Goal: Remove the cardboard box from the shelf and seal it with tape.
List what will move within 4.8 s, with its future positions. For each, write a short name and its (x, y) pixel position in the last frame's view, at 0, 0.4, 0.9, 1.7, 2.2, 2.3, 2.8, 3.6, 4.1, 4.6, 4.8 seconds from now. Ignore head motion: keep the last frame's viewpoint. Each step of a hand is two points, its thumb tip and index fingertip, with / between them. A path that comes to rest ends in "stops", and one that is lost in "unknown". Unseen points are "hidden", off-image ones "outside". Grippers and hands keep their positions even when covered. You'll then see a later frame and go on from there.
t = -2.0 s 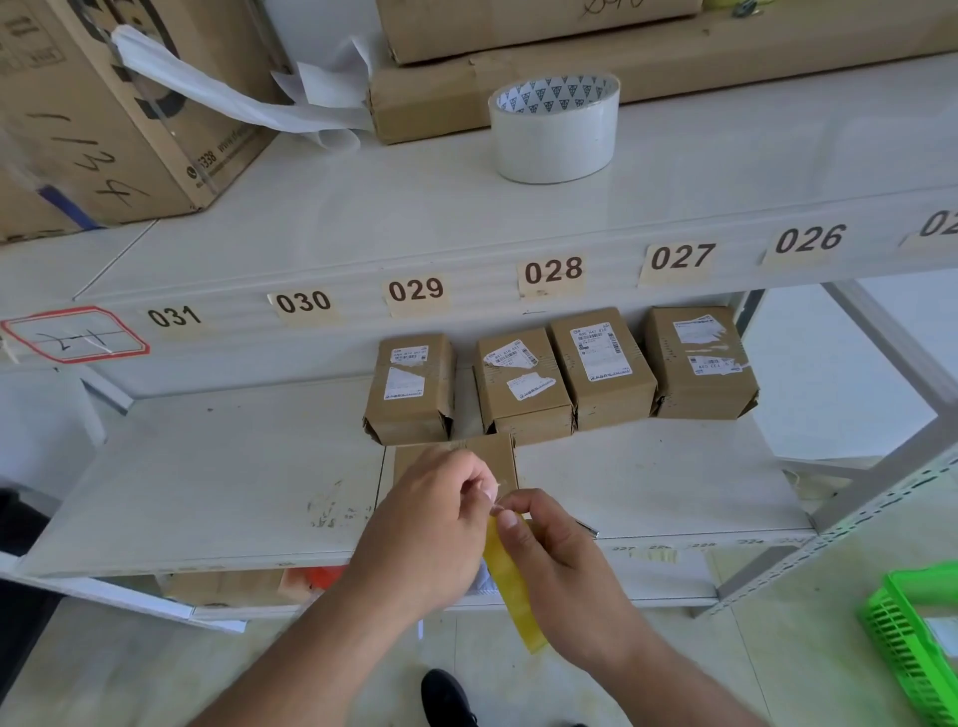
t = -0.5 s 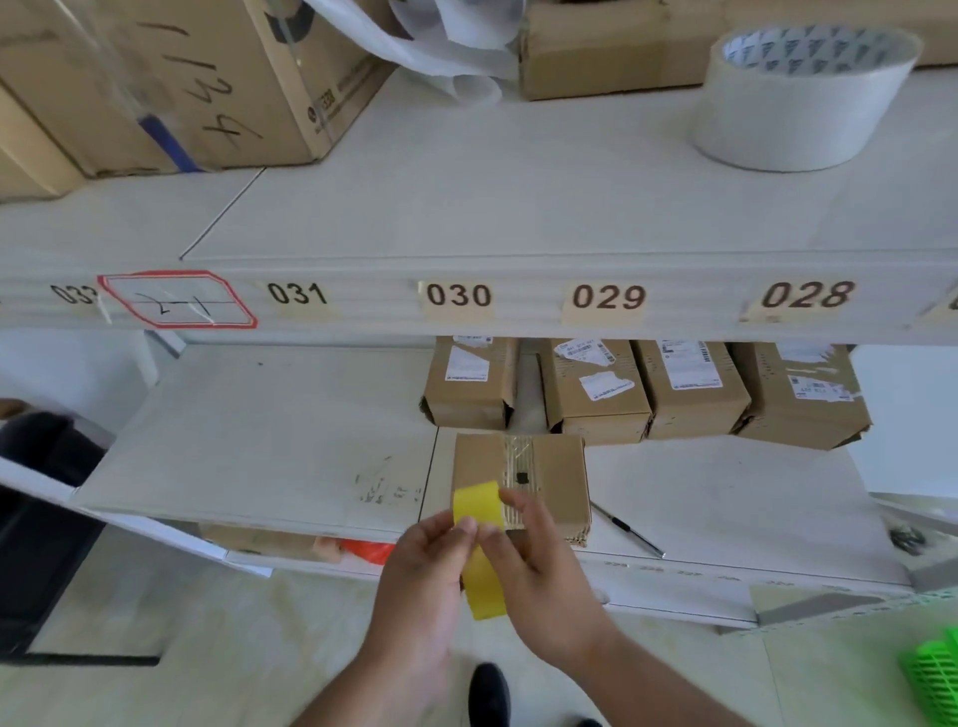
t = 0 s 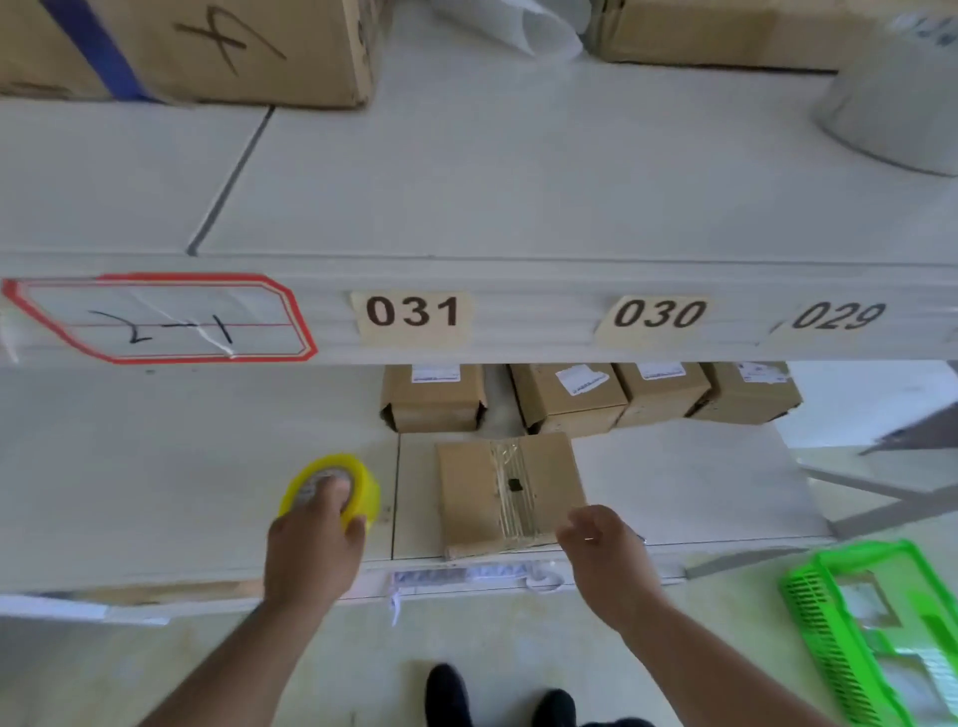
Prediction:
small cardboard box with torn surface: (510, 493) (512, 492) (502, 498) (485, 497) (490, 484) (497, 492) (485, 493) (511, 497) (499, 515) (498, 501) (494, 484)
left hand: (360, 530)/(346, 501) (402, 516)/(380, 518) (450, 498)/(423, 510) (464, 496)/(471, 522) (469, 497)/(485, 510) (455, 481)/(483, 502) (461, 493)/(470, 504) (458, 508)/(476, 518) (455, 523)/(470, 538) (463, 540)/(474, 534) (467, 485)/(446, 470)
right hand: (566, 527)/(564, 521) (579, 511)/(580, 501) (578, 544)/(577, 569) (500, 478)/(514, 435) (521, 485)/(507, 470) (508, 530)/(502, 493) (473, 565)/(474, 512) (499, 504)/(491, 459) (477, 525)/(495, 485) (508, 509)/(498, 454) (499, 579)/(494, 535)

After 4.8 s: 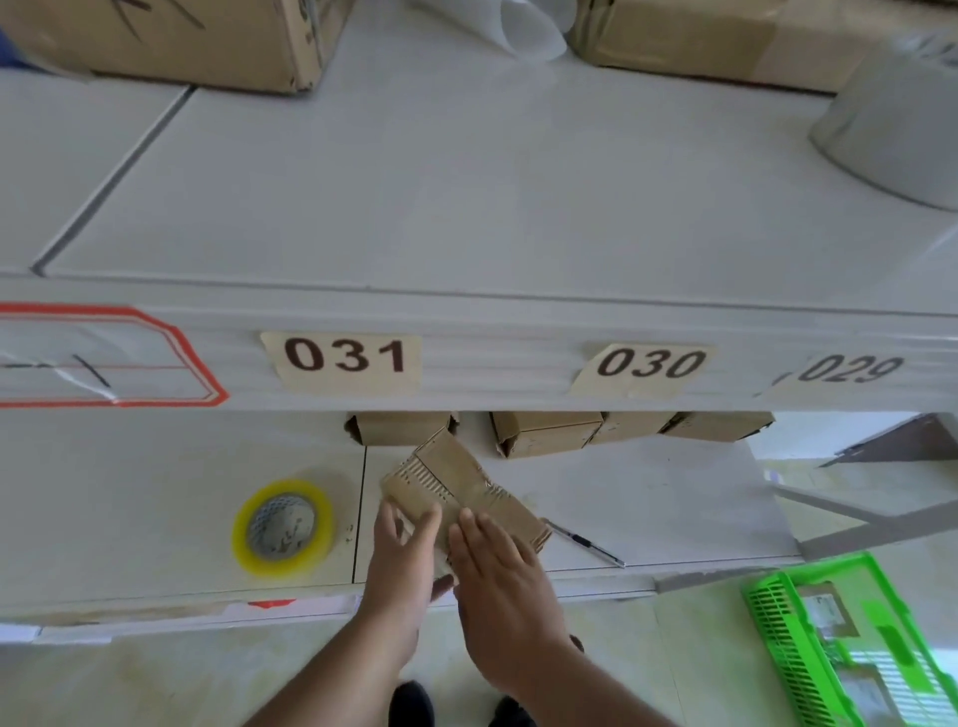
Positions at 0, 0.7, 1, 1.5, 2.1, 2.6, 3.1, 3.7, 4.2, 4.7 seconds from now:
yellow tape roll: (283, 528) (283, 528) (283, 528) (285, 522) (334, 537) (539, 575) (601, 601) (589, 591) (612, 577) (630, 563)
small cardboard box with torn surface: (463, 505) (460, 517) (474, 521) (486, 527) stops
left hand: (432, 509)/(411, 490) (440, 509)/(387, 455) (421, 520)/(395, 505) (323, 549)/(303, 526) (343, 557)/(344, 552) (540, 629)/(480, 513) (560, 612)/(561, 586) (543, 594)/(531, 601) (580, 551)/(585, 575) (593, 565)/(607, 586)
right hand: (464, 610)/(461, 559) (498, 526)/(529, 489) (542, 545)/(532, 522) (562, 525)/(564, 523) (512, 542)/(495, 547) (541, 658)/(579, 645) (614, 692)/(666, 694) (616, 671)/(648, 664) (623, 589)/(623, 583) (598, 597)/(631, 561)

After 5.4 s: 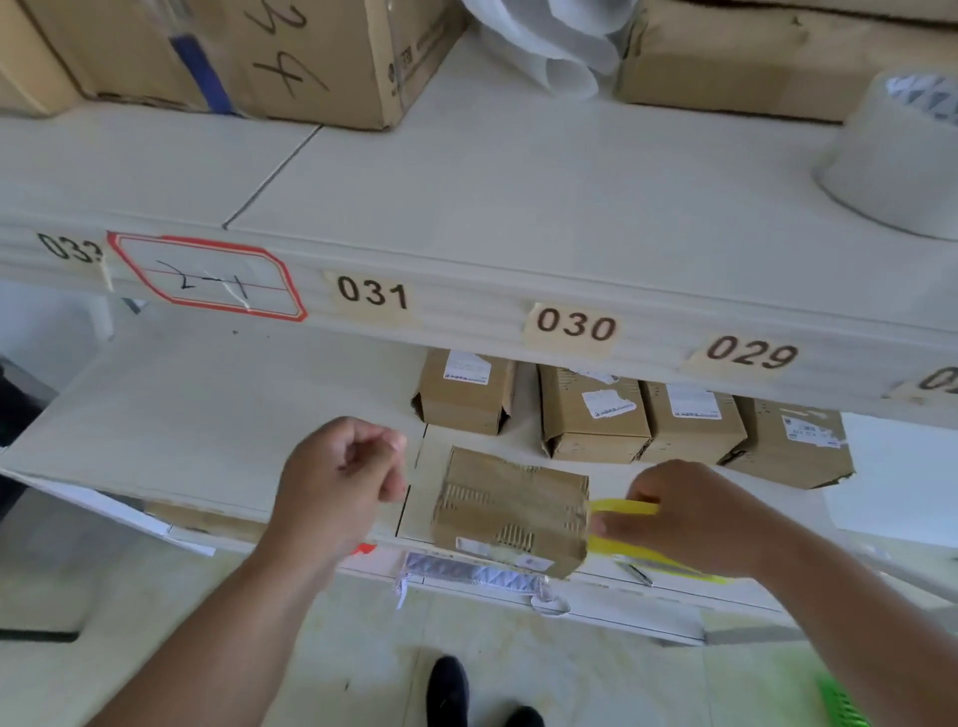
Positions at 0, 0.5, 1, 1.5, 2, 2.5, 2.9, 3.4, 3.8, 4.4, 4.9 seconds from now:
yellow tape roll: (647, 537) (674, 537) (663, 533) (663, 540) (651, 550) (632, 543) (634, 550) (639, 553) stops
left hand: (401, 441)/(401, 456) (412, 447)/(415, 458) (424, 464)/(427, 476) (427, 465)/(430, 476) (433, 474)/(434, 483) (430, 479)/(423, 469) (457, 498)/(449, 466) (499, 504)/(455, 448) (492, 503)/(448, 458) (552, 566)/(513, 496) (586, 562)/(603, 465)
right hand: (592, 517)/(654, 528) (604, 500)/(688, 524) (606, 491)/(673, 522) (604, 496)/(669, 525) (595, 503)/(653, 534) (591, 504)/(649, 542) stops

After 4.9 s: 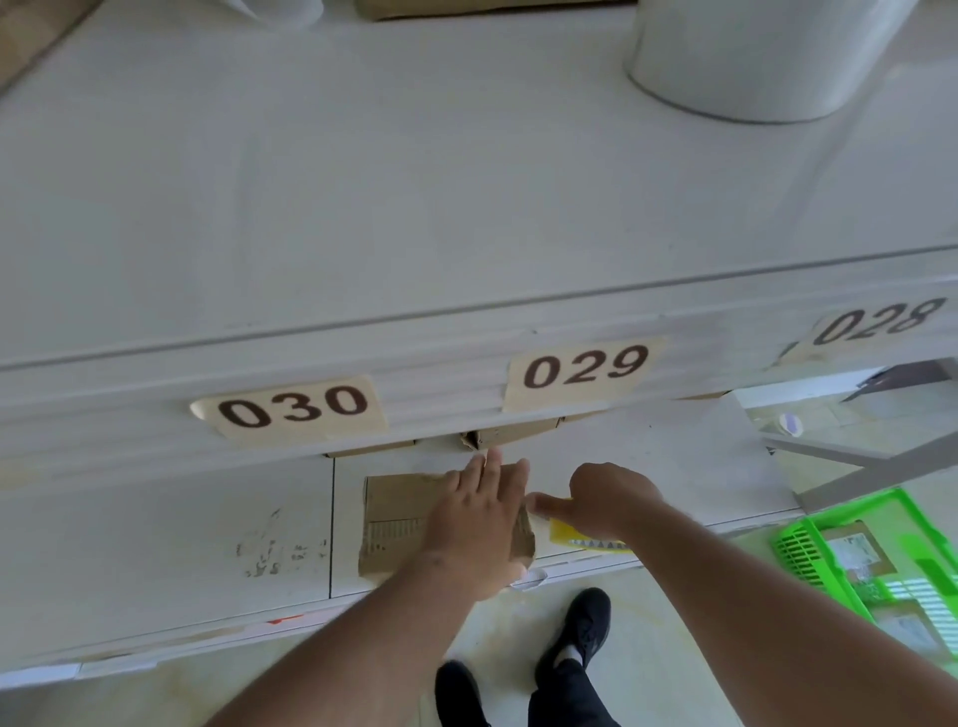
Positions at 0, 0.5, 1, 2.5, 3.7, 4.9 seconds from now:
yellow tape roll: (587, 532) (507, 478) (389, 511) (539, 535) (443, 536) (586, 523)
small cardboard box with torn surface: (446, 525) (464, 524) (373, 552) (387, 530) (429, 563) (440, 551)
left hand: (535, 559)/(524, 450) (452, 568)/(433, 448) (349, 555)/(335, 474) (408, 590)/(380, 501) (377, 592)/(361, 502) (377, 591)/(367, 506)
right hand: (525, 494)/(594, 515) (488, 484)/(516, 473) (295, 511)/(377, 481) (460, 506)/(532, 513) (399, 539)/(456, 518) (519, 513)/(583, 505)

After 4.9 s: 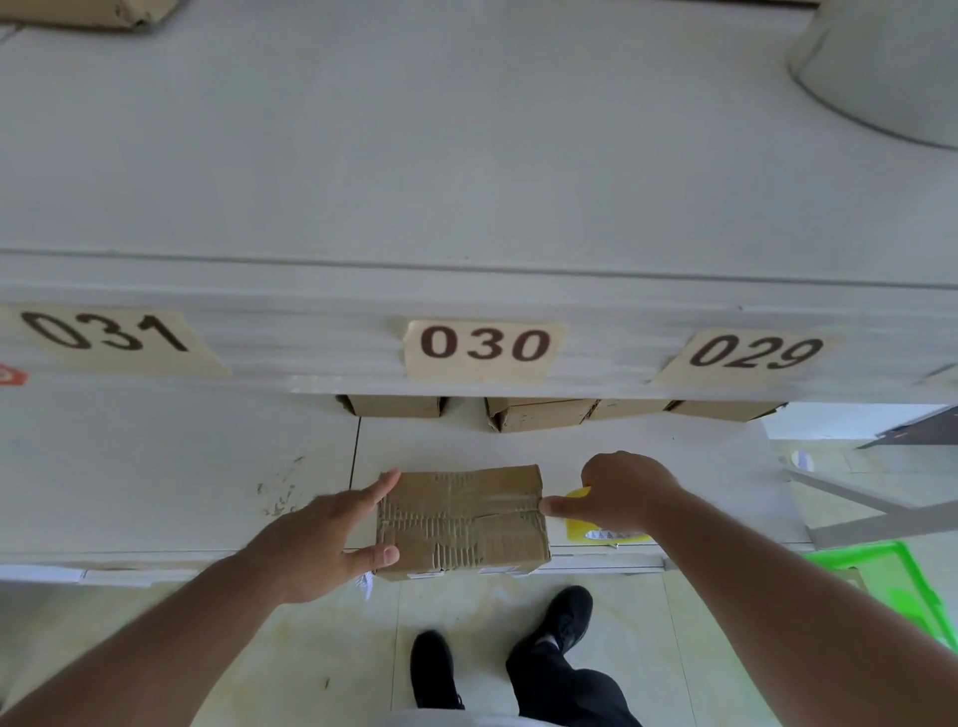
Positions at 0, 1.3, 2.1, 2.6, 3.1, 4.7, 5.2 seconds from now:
yellow tape roll: (605, 520) (611, 517) (560, 471) (568, 497) (582, 504) (509, 464) (443, 467)
small cardboard box with torn surface: (463, 522) (464, 510) (438, 508) (439, 507) (457, 501) (448, 508) (429, 486)
left hand: (397, 549)/(396, 467) (550, 553)/(554, 455) (409, 525)/(397, 444) (406, 528)/(395, 443) (523, 558)/(513, 467) (423, 525)/(412, 424) (397, 472)/(400, 466)
right hand: (541, 499)/(602, 502) (543, 484)/(609, 502) (506, 461)/(569, 454) (513, 479)/(566, 476) (521, 483)/(566, 480) (482, 411)/(496, 413) (419, 410)/(430, 459)

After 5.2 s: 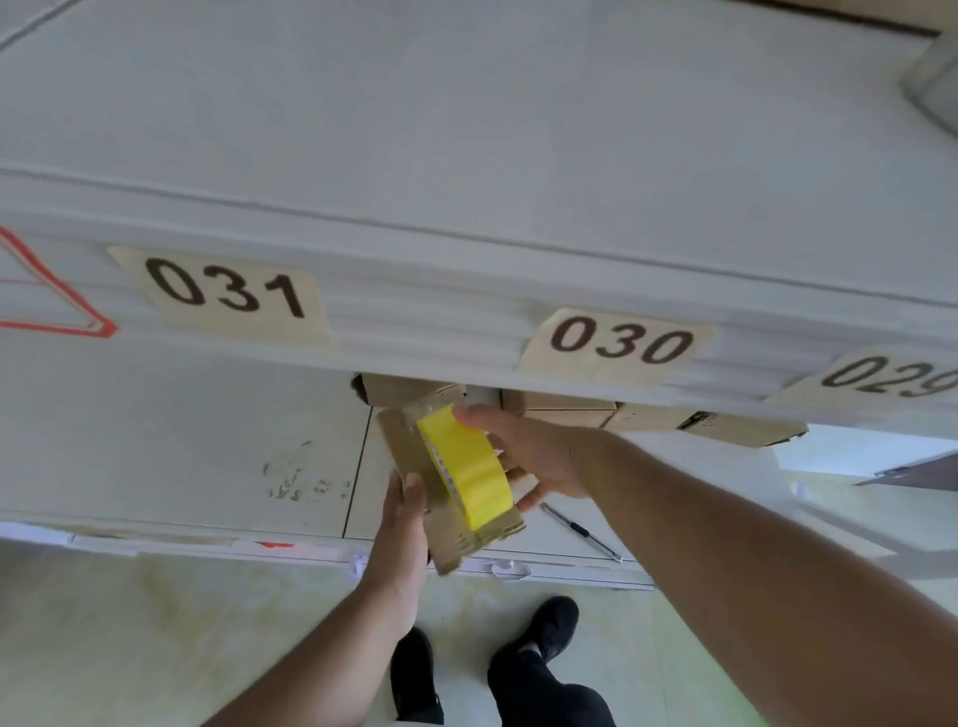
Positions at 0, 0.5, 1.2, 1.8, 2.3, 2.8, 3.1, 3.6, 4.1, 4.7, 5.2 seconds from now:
yellow tape roll: (465, 465) (463, 493) (471, 493) (480, 497) (474, 494) (455, 504) (440, 510) (434, 509) (431, 508) (426, 514) (424, 516)
small cardboard box with torn surface: (448, 483) (480, 511) (499, 513) (491, 518) (481, 522) (455, 517) (454, 518) (468, 520) stops
slim utility knife: (581, 532) (581, 532) (573, 516) (565, 463) (553, 489) (549, 487) (547, 490) (526, 494) (587, 511) (603, 494) (603, 494)
left hand: (415, 466)/(415, 459) (491, 433)/(487, 460) (490, 469)/(480, 470) (498, 471)/(490, 458) (492, 472)/(490, 464) (505, 485)/(522, 466) (508, 489)/(492, 479) (502, 486)/(488, 478) (498, 487)/(482, 476) (482, 485)/(478, 473) (476, 481)/(473, 470)
right hand: (449, 405)/(450, 455) (511, 438)/(450, 498) (586, 517)/(588, 507) (535, 485)/(547, 468) (533, 488)/(538, 510) (530, 487)/(543, 515) (527, 489)/(540, 516) (535, 503)/(538, 535) (602, 518)/(594, 543) (490, 462)/(501, 481) (485, 496)/(513, 477)

